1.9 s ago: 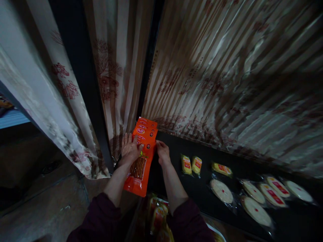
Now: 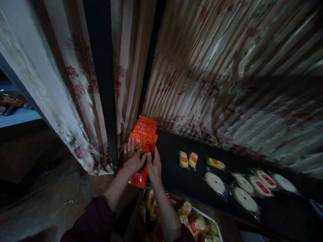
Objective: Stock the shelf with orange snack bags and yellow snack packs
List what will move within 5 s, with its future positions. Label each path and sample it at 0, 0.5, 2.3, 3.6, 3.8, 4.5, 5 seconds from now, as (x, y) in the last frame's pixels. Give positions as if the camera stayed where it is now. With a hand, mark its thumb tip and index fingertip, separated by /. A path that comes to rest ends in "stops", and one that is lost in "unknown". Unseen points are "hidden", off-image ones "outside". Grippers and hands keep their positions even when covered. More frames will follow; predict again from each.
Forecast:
orange snack bag: (139, 159) (137, 160) (139, 151) stops
left hand: (145, 154)/(141, 143) (140, 161)/(138, 151) (142, 162)/(142, 146) (146, 167)/(143, 151) (144, 165)/(142, 151) (138, 161)/(134, 149) (140, 158)/(135, 147)
right hand: (150, 153)/(153, 146) (146, 157)/(148, 151) unknown

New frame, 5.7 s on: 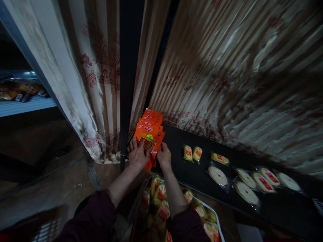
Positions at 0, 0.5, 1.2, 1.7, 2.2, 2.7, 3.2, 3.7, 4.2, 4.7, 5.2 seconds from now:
orange snack bag: (148, 144) (147, 145) (146, 147) (146, 149) (147, 149) (147, 149) (144, 148) stops
left hand: (146, 150)/(143, 139) (145, 152)/(142, 141) (143, 144)/(137, 134) (143, 141)/(138, 132) (143, 140)/(138, 132) (145, 141)/(141, 135) (153, 155)/(152, 142) (151, 154)/(152, 143) (151, 151)/(151, 142) (149, 155)/(151, 145) (149, 203)/(158, 185)
right hand: (160, 147)/(158, 142) (161, 146)/(159, 143) (156, 145)/(161, 141) (157, 141)/(161, 137) (156, 139)/(162, 135) (156, 139)/(162, 135) (157, 143)/(164, 139) (156, 143)/(160, 139) (158, 150)/(160, 145) (160, 165)/(159, 153) (160, 185)/(156, 171)

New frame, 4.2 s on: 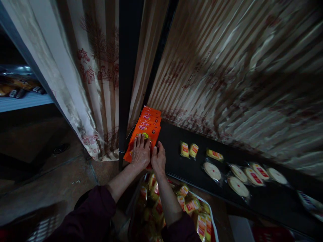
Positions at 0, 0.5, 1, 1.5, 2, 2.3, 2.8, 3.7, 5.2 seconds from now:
left hand: (149, 148)/(150, 139) (147, 151)/(149, 142) (147, 197)/(156, 180) (159, 237)/(160, 212) (165, 231)/(161, 211) (163, 231)/(162, 212) (165, 229)/(165, 211) (177, 239)/(177, 216) (173, 225)/(173, 212)
right hand: (156, 147)/(158, 142) (158, 162)/(157, 150) (157, 180)/(154, 167) (174, 238)/(171, 219) (175, 239)/(171, 221) (177, 235)/(176, 215) (174, 233)/(172, 213) (185, 229)/(179, 211) outside/(192, 239)

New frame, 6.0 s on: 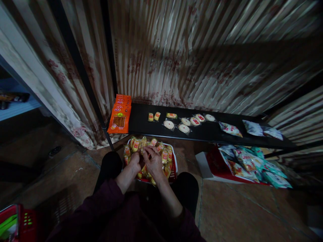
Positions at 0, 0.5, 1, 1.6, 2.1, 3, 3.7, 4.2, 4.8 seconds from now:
yellow snack pack: (143, 147) (144, 146) (144, 146) (146, 148) (146, 143) (146, 143) (143, 139) (145, 133) (143, 121)
right hand: (145, 151)/(142, 148) (147, 149)/(147, 147) (149, 151)/(148, 146) (162, 151)/(161, 147) (160, 155)/(161, 149) (152, 151)/(155, 145) (155, 146)/(154, 141) (147, 142)/(148, 138) (147, 130)/(147, 129)

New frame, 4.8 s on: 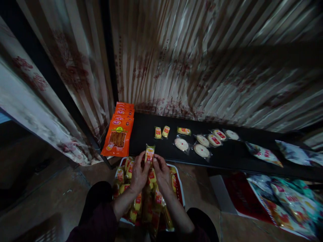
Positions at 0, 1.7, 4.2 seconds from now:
yellow snack pack: (149, 155) (143, 115) (137, 112)
left hand: (148, 161)/(146, 153) (144, 121)/(145, 120) (149, 122)/(151, 119)
right hand: (154, 159)/(152, 155) (144, 122)/(146, 121) (147, 123)/(145, 120)

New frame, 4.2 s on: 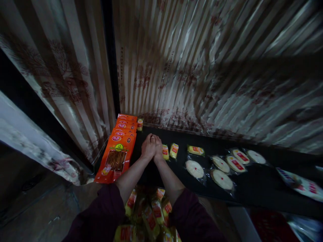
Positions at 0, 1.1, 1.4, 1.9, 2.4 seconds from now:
yellow snack pack: (165, 152) (161, 170) (166, 173) (164, 184) (165, 212)
yellow snack pack: (174, 151) (172, 171) (180, 172) (183, 186) (183, 186)
left hand: (154, 139)/(155, 136) (162, 183)/(163, 175) (165, 185)/(167, 177) (159, 198)/(161, 188) (161, 241)/(159, 218)
right hand: (151, 139)/(148, 136) (162, 186)/(159, 173) (164, 187)/(162, 176) (166, 208)/(161, 192) outside/(173, 220)

